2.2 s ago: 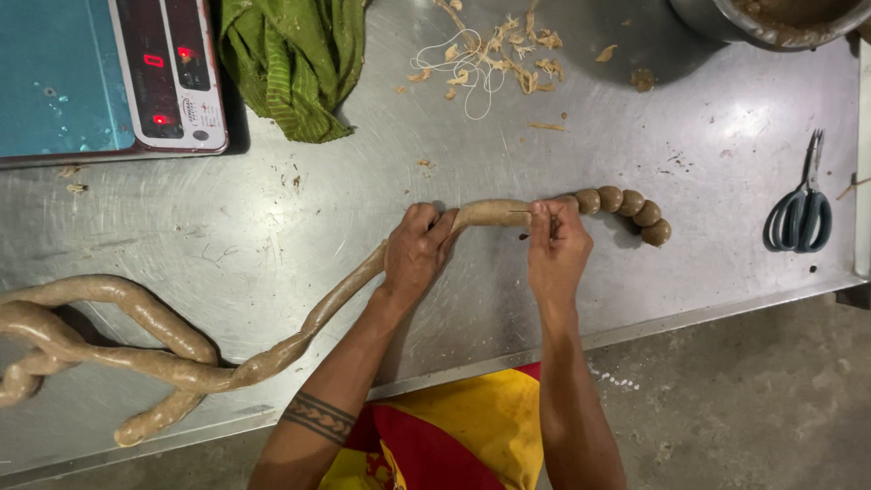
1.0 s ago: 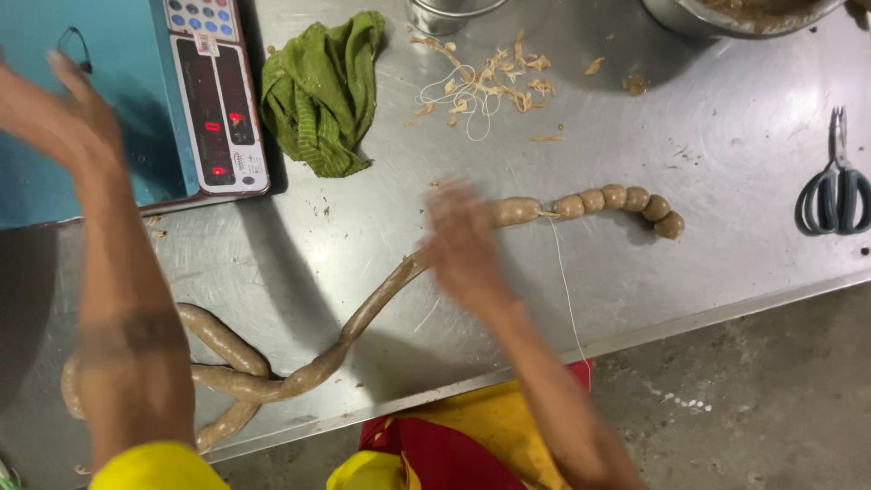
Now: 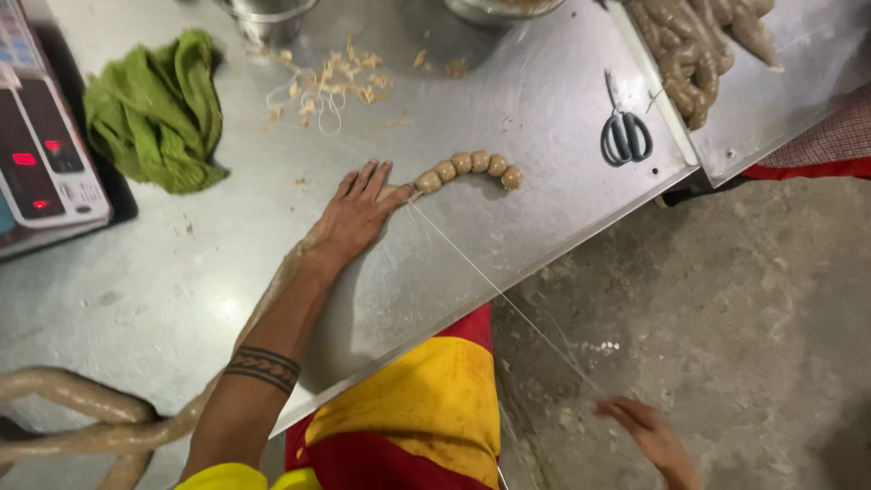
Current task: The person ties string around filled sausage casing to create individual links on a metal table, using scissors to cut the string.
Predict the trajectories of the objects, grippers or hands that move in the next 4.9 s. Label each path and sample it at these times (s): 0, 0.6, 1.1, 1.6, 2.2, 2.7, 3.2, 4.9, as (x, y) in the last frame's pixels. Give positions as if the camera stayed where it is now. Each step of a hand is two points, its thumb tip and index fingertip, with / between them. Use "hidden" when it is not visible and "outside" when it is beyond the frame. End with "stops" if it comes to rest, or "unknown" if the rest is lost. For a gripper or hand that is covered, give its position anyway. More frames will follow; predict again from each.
long filled sausage casing: (306, 252) (303, 261) (307, 265) (307, 275) (299, 280) (288, 289) (268, 310) (274, 312)
white tying string: (501, 293) (451, 211) (482, 318) (508, 234) (496, 343) (496, 243) (501, 296) hidden
left hand: (379, 208)/(411, 184) (391, 215)/(369, 166) (376, 224)/(401, 207) (370, 240)/(360, 185) (364, 226)/(358, 192) (344, 256)/(331, 203) (328, 239)/(315, 226) (336, 274)/(351, 265)
right hand: (613, 414)/(600, 407) (464, 191)/(464, 145) (622, 475)/(612, 463) (618, 213)/(617, 198) (657, 482)/(633, 471) (649, 234)/(645, 209) (519, 404)/(502, 384) (649, 480)/(641, 459)

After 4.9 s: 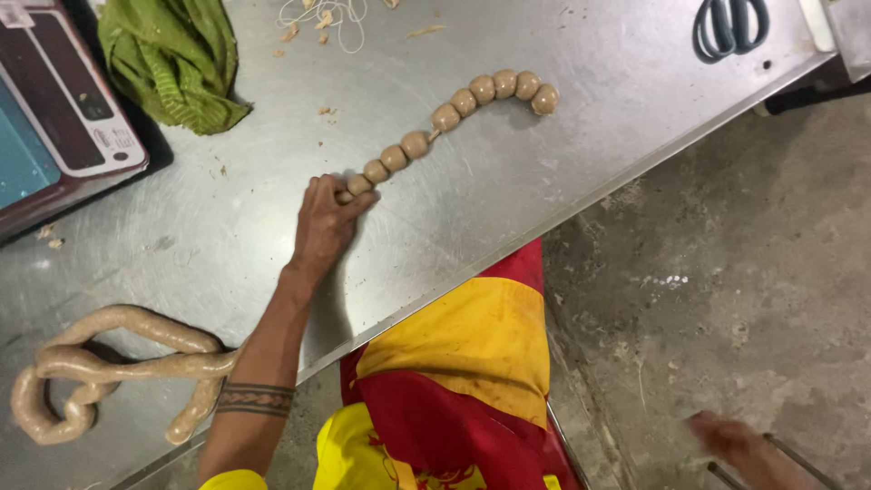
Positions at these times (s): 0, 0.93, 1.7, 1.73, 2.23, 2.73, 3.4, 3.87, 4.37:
long filled sausage casing: (306, 245) (299, 264) (297, 276) (300, 279) (303, 277) (301, 287) (314, 274) (291, 220) (310, 221)
white tying string: hidden (511, 303) (599, 424) (477, 300) (482, 202) (460, 295) (555, 273) (466, 265) (489, 184)
left hand: (368, 209)/(382, 200) (333, 215)/(317, 198) (347, 222)/(358, 216) (346, 220)/(355, 214) (334, 250)/(280, 207) (323, 244)/(310, 235) (350, 250)/(329, 241) (331, 172)/(321, 184) (353, 204)/(346, 204)
right hand: (686, 433)/(679, 412) (643, 383)/(629, 374) (672, 443)/(664, 407) (676, 437)/(671, 402) (636, 90)/(647, 67) (591, 371)/(574, 352) (531, 139)/(565, 97) (635, 337)/(633, 344) (616, 119)/(644, 88)

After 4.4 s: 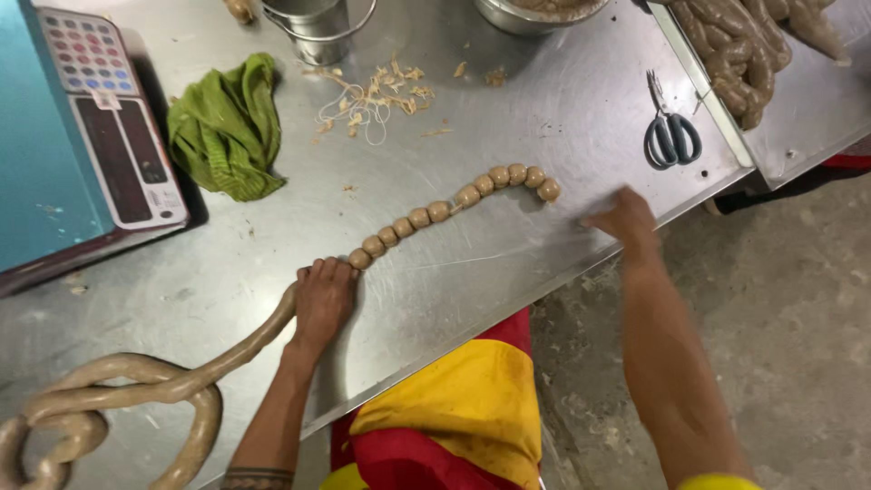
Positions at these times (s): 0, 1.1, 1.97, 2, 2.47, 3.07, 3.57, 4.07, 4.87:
long filled sausage casing: (313, 286) (302, 302) (304, 294) (306, 295) (318, 311) (298, 280) (296, 305) (278, 326) (262, 337)
white tying string: (476, 255) (489, 244) (516, 357) (527, 347) (500, 364) (470, 383) (482, 343) (501, 284) (501, 284)
dark-handled scissors: (668, 128) (668, 128) (668, 128) (668, 128) (668, 128) (668, 128) (668, 128) (635, 161) (414, 293)
left hand: (352, 271)/(346, 271) (333, 304)/(325, 263) (352, 279)/(364, 273) (350, 279)/(364, 271) (325, 251)/(321, 235) (321, 242)/(322, 236) (320, 295)/(298, 276) (305, 320)/(300, 305) (301, 320)/(284, 296)
right hand: (581, 198)/(604, 174) (700, 193)/(680, 190) (744, 459)/(755, 441) (759, 454)/(771, 436) (456, 211)/(458, 193) outside/(676, 473) (703, 206)/(715, 200) (657, 157)/(646, 158) (435, 291)/(418, 302)

